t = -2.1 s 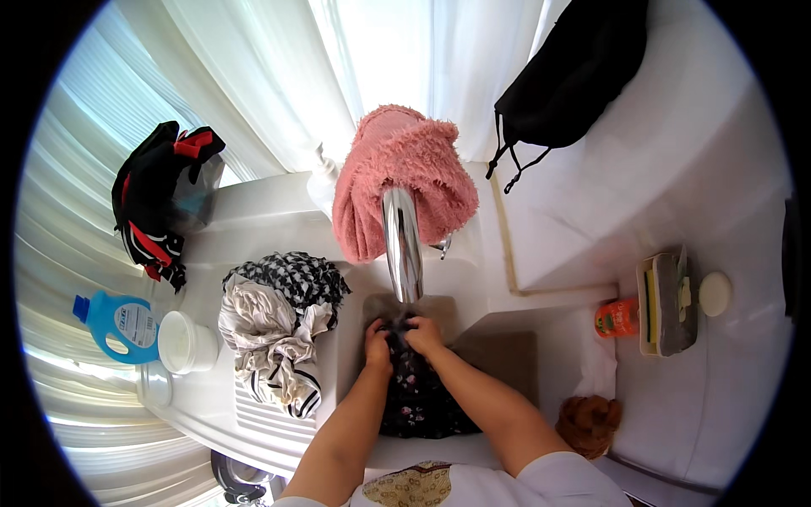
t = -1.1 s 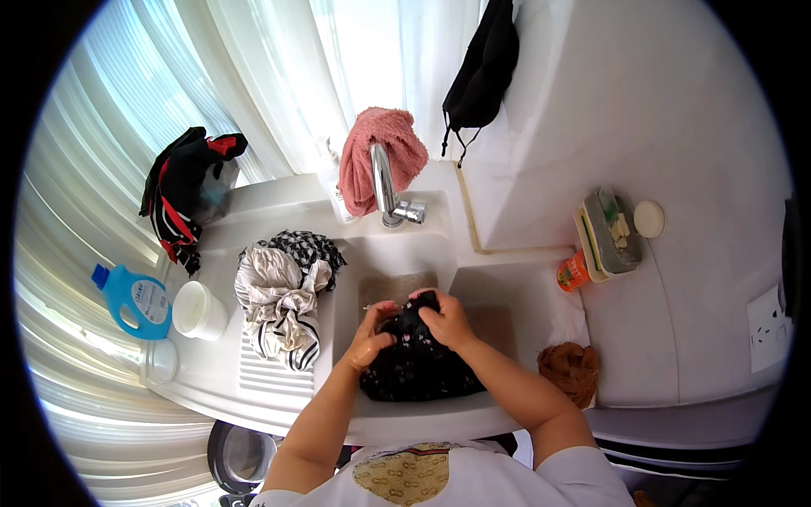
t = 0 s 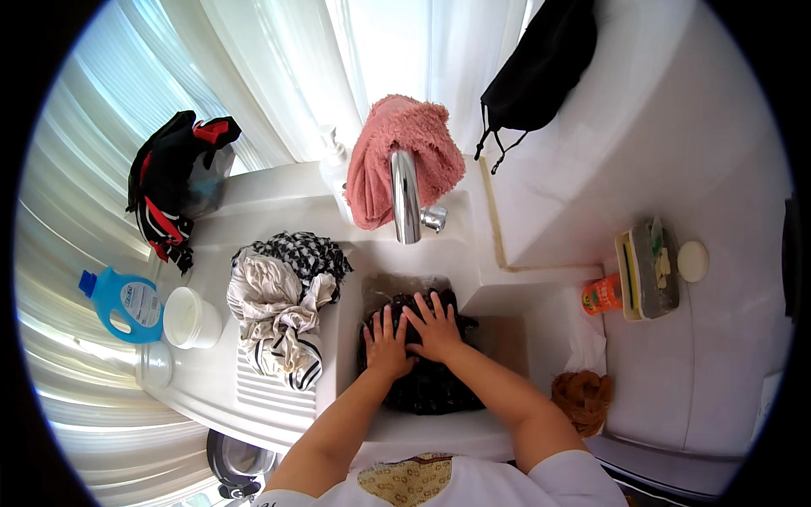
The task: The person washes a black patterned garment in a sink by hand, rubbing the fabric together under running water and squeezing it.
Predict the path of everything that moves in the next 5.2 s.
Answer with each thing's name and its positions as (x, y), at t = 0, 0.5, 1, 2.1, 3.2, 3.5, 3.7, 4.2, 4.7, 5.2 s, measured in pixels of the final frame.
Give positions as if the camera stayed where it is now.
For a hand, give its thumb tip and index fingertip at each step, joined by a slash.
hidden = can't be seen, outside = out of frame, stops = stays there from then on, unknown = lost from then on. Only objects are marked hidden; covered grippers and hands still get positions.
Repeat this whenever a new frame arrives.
black floral garment: (421, 361) (421, 375) (414, 371) (419, 356) (425, 370) (427, 371) (428, 369) (417, 366) (413, 373) (435, 372)
left hand: (414, 358)/(403, 313) (411, 344)/(404, 308) (381, 298)/(396, 306) (385, 308)/(370, 304) (391, 310)/(403, 316) (398, 316)/(407, 317) (389, 315)/(401, 317) (400, 328)/(393, 311) (377, 308)/(401, 311) (378, 319)/(398, 318)
right hand: (410, 347)/(407, 309) (410, 327)/(407, 303) (397, 339)/(397, 319) (411, 300)/(423, 281) (402, 315)/(410, 319) (409, 309)/(418, 318) (395, 317)/(405, 325) (408, 332)/(412, 311) (391, 342)/(399, 334) (379, 356)/(393, 347)

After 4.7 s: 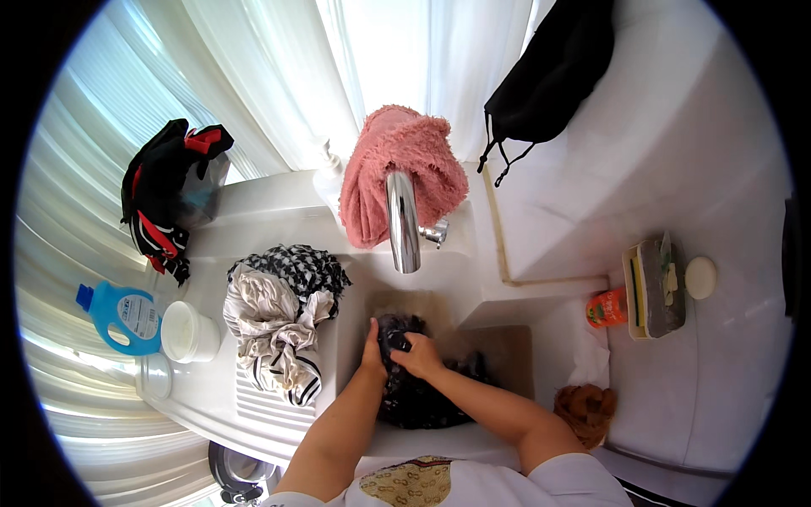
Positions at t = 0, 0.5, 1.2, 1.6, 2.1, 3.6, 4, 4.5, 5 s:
black floral garment: (413, 384) (436, 385) (422, 366) (419, 376) (428, 381) (427, 375) (430, 379) (424, 374) (431, 380)
left hand: (377, 319)/(400, 322) (377, 331)/(398, 330) (411, 364)/(404, 339) (404, 354)/(386, 336) (383, 330)/(415, 323) (381, 307)/(382, 312) (387, 319)/(405, 328) (393, 336)/(391, 337) (380, 328)/(397, 335)
right hand: (391, 354)/(399, 344) (378, 370)/(392, 361) (417, 369)/(417, 337) (418, 352)/(426, 342) (393, 372)/(403, 359) (409, 329)/(421, 306) (406, 325)/(416, 327) (418, 314)/(427, 307) (376, 359)/(382, 342)

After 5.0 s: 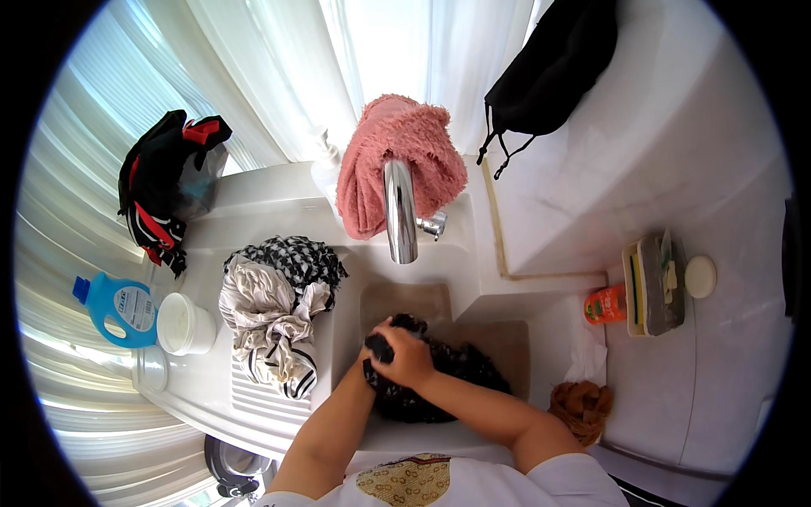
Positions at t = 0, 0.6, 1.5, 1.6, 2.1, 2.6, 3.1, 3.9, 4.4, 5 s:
black floral garment: (428, 374) (417, 368) (418, 372) (415, 377) (432, 375) (424, 387) (404, 359) (449, 399) (424, 361) (423, 372)
left hand: (378, 320)/(395, 328) (377, 312)/(383, 319) (379, 296)/(382, 307) (376, 297)/(399, 307) (371, 315)/(384, 316) (372, 311)/(406, 311) (368, 323)/(385, 307) (424, 377)/(395, 319) (379, 324)/(371, 316) (399, 335)/(404, 301)
right hand: (373, 352)/(380, 334) (409, 293)/(420, 292) (407, 321)/(427, 303) (389, 330)/(398, 308) (370, 354)/(382, 341) (389, 318)/(404, 323) (412, 340)/(412, 318) (452, 400)/(455, 388) (440, 326)/(446, 301) (416, 333)/(407, 308)

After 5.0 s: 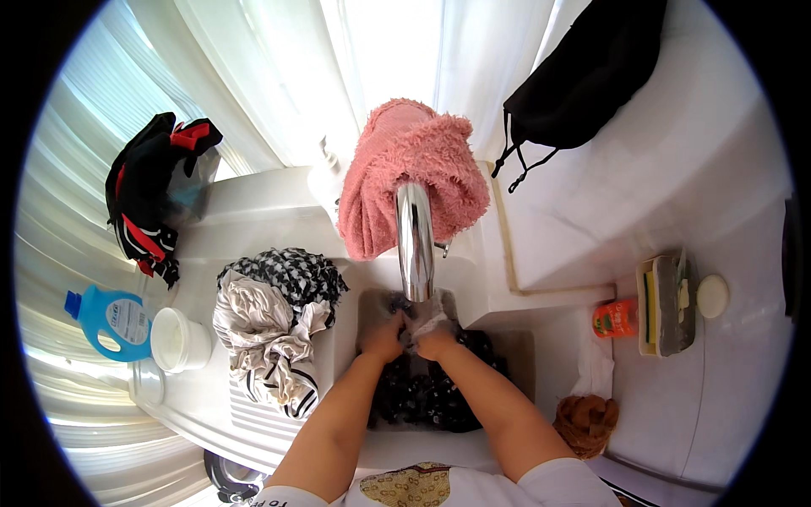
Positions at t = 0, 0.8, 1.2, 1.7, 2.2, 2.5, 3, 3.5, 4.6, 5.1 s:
black floral garment: (424, 383) (441, 389) (450, 395) (426, 384) (423, 376) (394, 353) (424, 342) (414, 337) (423, 354) (429, 352)
left hand: (399, 345)/(403, 310) (365, 325)/(391, 334) (384, 346)/(401, 347) (386, 358)/(371, 346) (408, 395)/(386, 348) (435, 388)/(423, 343) (347, 319)/(376, 302) (369, 327)/(402, 313) (401, 369)/(407, 335) (402, 362)/(400, 330)
right hand: (416, 343)/(406, 317) (374, 386)/(385, 347) (380, 375)/(391, 372) (430, 347)/(446, 315) (421, 347)/(419, 333) (408, 342)/(396, 326) (499, 333)/(476, 312) (460, 320)/(431, 309) (442, 322)/(421, 324) (448, 320)/(426, 325)

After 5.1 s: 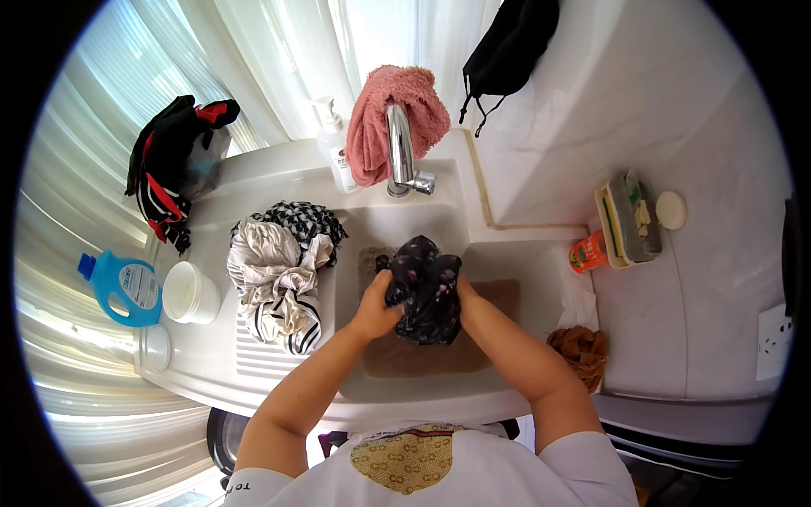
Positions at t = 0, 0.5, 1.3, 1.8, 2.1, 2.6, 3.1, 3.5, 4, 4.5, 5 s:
black floral garment: (423, 292) (423, 303) (426, 336) (430, 329) (435, 334) (448, 344) (450, 335) (453, 336) (450, 345) (436, 339) (399, 334)
round metal drain stopper: hidden hidden hidden hidden hidden hidden hidden (406, 295) (415, 288) (490, 297) (509, 328)
left hand: (399, 300)/(397, 270) (399, 284)/(395, 272) (380, 344)/(366, 335) (383, 361)/(385, 333) (387, 365)/(376, 351) (414, 361)/(409, 314) (422, 364)/(414, 349) (427, 378)/(417, 348) (420, 373)/(428, 355) (405, 351)/(422, 341) (370, 326)/(386, 291)
right hand: (439, 262)/(420, 268) (420, 286)/(431, 273) (470, 346)/(461, 311) (475, 306)/(458, 306) (490, 305)/(480, 302) (418, 339)/(426, 335) (408, 308)/(410, 296) (405, 312)/(407, 298) (415, 298)/(417, 291) (484, 299)/(491, 295) (418, 339)/(400, 307)

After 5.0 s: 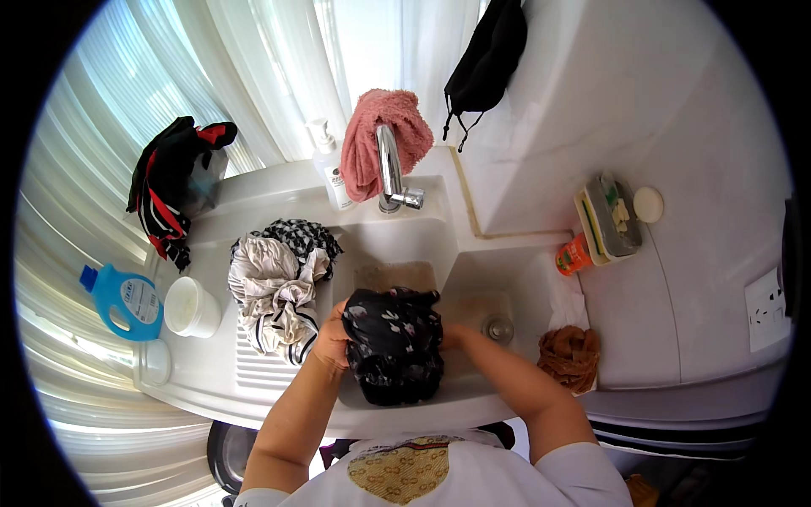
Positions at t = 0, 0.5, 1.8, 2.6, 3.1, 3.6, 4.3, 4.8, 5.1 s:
black floral garment: (394, 342) (406, 292) (395, 292) (400, 300) (405, 310) (408, 319) (404, 314) (408, 343) (401, 303)
left hand: (365, 333)/(380, 299) (363, 307)/(384, 293) (358, 287)/(397, 285) (376, 306)/(372, 288) (396, 321)/(389, 295) (395, 330)/(392, 298) (389, 317)/(388, 299) (398, 348)/(403, 321) (387, 301)/(391, 290)
right hand: (414, 348)/(395, 318) (434, 261)/(408, 249) (423, 266)/(407, 267) (448, 270)/(421, 264) (410, 283)/(409, 281) (419, 289)/(415, 290) (429, 285)/(413, 288) (421, 321)/(404, 323) (422, 275)/(409, 279)

